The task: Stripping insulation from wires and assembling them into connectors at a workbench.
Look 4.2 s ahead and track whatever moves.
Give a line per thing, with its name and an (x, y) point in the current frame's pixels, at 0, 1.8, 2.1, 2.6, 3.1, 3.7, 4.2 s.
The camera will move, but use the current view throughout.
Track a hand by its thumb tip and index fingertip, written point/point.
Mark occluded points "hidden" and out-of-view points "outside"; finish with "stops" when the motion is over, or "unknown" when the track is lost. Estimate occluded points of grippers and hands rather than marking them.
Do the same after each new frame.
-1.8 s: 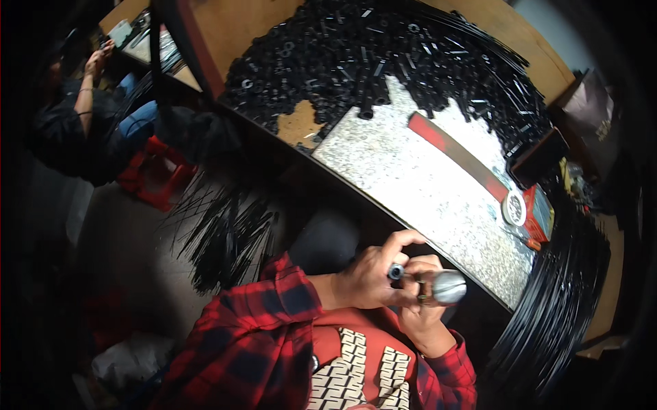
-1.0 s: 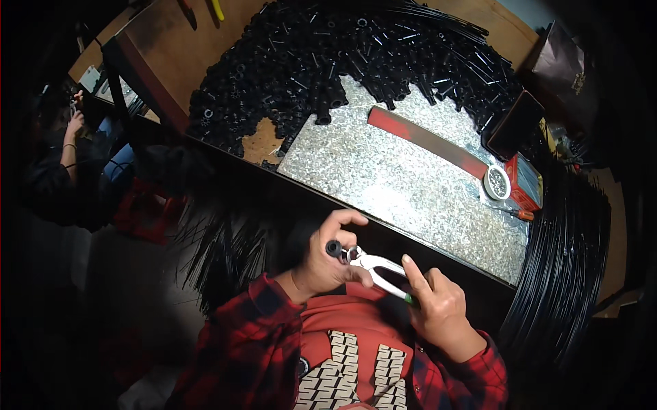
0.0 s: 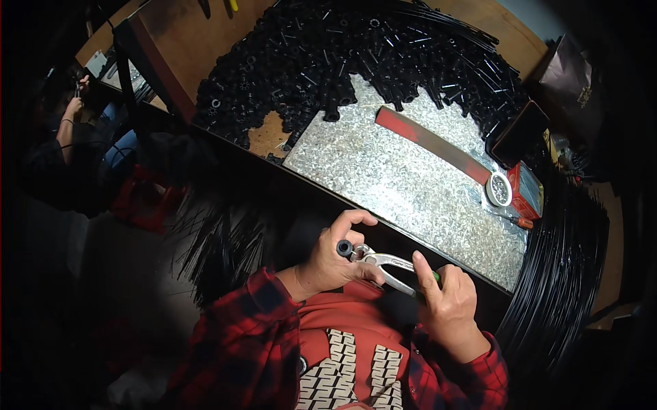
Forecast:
green-handled pincers: (395, 273) (474, 231) stops
bunch of black umbrella ribs: hidden hidden hidden (589, 275) (591, 278) (616, 276) (636, 246)
left hand: (384, 286)/(372, 222) (214, 197)/(224, 195) (245, 193)/(239, 187) (281, 201)/(274, 193) (291, 213)/(288, 202) (301, 225)/(300, 211) (338, 251)/(343, 231)
right hand: (433, 283)/(418, 253) (573, 267)/(584, 262) (577, 268)/(581, 269) (583, 277)/(587, 275) (588, 275)/(587, 277) (615, 275)/(614, 277) (632, 246)/(634, 253)

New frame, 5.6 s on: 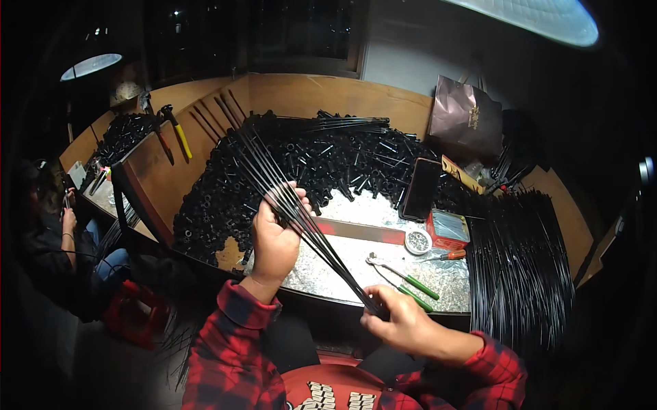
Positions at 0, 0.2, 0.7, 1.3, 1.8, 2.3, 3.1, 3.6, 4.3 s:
bunch of black umbrella ribs: (304, 222) (319, 229) (336, 258) (342, 270) (346, 264) (350, 258) (343, 259) stops
left hand: (313, 214)/(305, 196) (321, 206)/(321, 204) (341, 257)/(355, 243) (349, 318)/(357, 280) (352, 315)/(356, 279) (355, 316)/(362, 278) (352, 315)/(354, 276) (345, 314)/(353, 280) (342, 314)/(351, 276)
right hand: (365, 314)/(366, 288) (361, 336)/(362, 317) (342, 327)/(344, 332) (348, 335)/(354, 335) (362, 245)/(373, 230) (349, 244)/(367, 218) (406, 219)/(412, 203) (458, 223)/(457, 222) (437, 220)/(431, 212)

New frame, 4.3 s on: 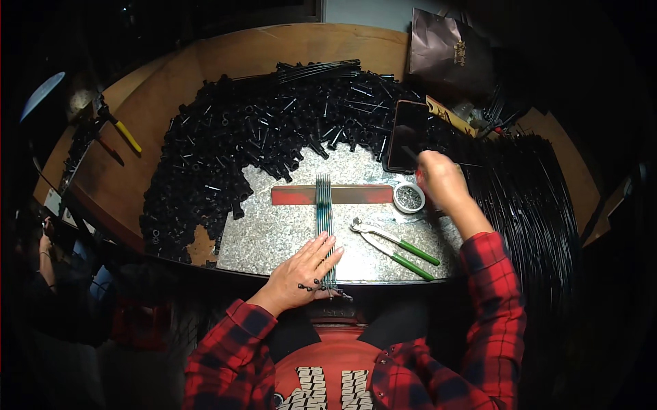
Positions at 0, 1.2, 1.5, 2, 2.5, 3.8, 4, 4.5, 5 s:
thin silver wire: (410, 153) (337, 186) (336, 186) (342, 186) (340, 187) (337, 187) stops
right hand: (430, 172)/(422, 164) (355, 187)/(347, 179) (353, 186)/(345, 179) (357, 180)/(356, 178) (360, 181)/(358, 181) (356, 183)/(355, 182) (354, 185)/(355, 184) stops

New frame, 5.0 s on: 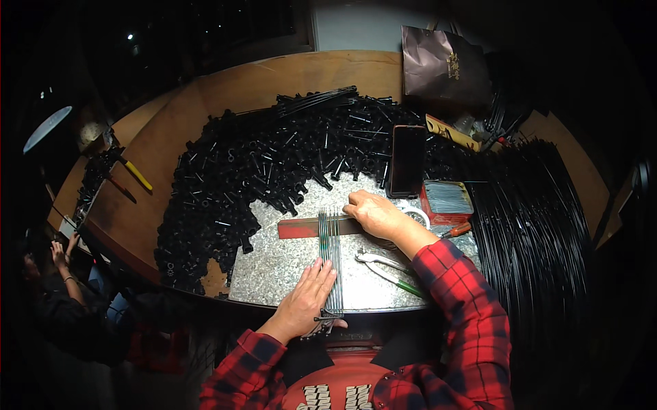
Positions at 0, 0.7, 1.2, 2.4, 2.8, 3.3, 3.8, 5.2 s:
thin silver wire: hidden hidden hidden hidden hidden hidden (373, 197) (338, 211)
left hand: (346, 322)/(333, 272) (342, 316)/(334, 270) (328, 306)/(336, 269) (346, 322)/(339, 271) (351, 324)/(347, 277) (348, 319)/(347, 277) (348, 317)/(342, 274) (331, 303)/(342, 275)
right hand: (355, 214)/(356, 212) (353, 214)/(354, 212) (352, 212)/(348, 209) (351, 211)/(349, 209) (369, 200)/(362, 195) (465, 198)/(464, 196) (395, 203)/(378, 196) (353, 211)/(346, 204)

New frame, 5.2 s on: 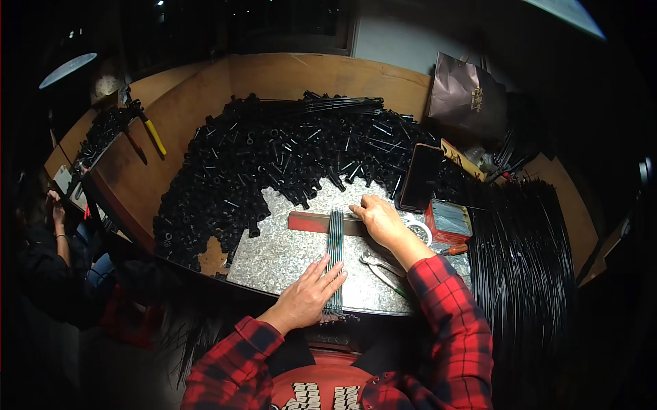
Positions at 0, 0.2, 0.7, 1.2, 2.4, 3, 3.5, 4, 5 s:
bunch of black umbrella ribs: (335, 256) (334, 257) (336, 257) (338, 256) (335, 269) (333, 269) (335, 271) (336, 270) (327, 270)
left hand: (327, 300)/(344, 274) (330, 301)/(344, 274) (338, 313)/(345, 274) (336, 306)/(346, 272) (360, 308)/(370, 290) (356, 310)/(364, 295) (356, 308)/(366, 294) (361, 312)/(371, 299) (356, 334)/(367, 293)
right hand: (362, 215)/(355, 208) (361, 215)/(354, 208) (374, 208)/(357, 196) (464, 220)/(462, 221) (412, 310)/(394, 298) (407, 308)/(388, 298) (409, 305)/(392, 293) (413, 301)/(404, 288) (364, 323)/(353, 309)

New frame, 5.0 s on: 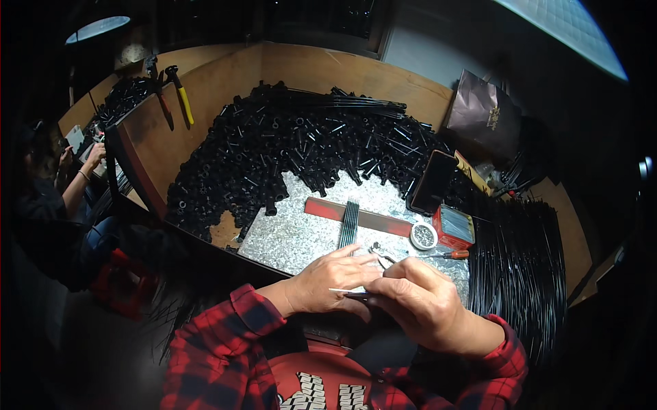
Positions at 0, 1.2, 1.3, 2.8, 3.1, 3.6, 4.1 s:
bunch of black umbrella ribs: (346, 248) (320, 280) (320, 280) (375, 284) (359, 306) (350, 306) (346, 311)
left hand: (362, 317)/(377, 278) (281, 253)/(294, 257) (283, 255)/(297, 259) (383, 328)/(398, 263) (263, 172)/(260, 162) (253, 170)/(252, 168) (257, 174)/(258, 173)
right hand: (380, 299)/(374, 281) (340, 290)/(318, 286) (351, 287)/(326, 283) (356, 307)/(357, 302) (359, 286)/(357, 293) (355, 284)/(350, 291) (346, 287)/(342, 292)

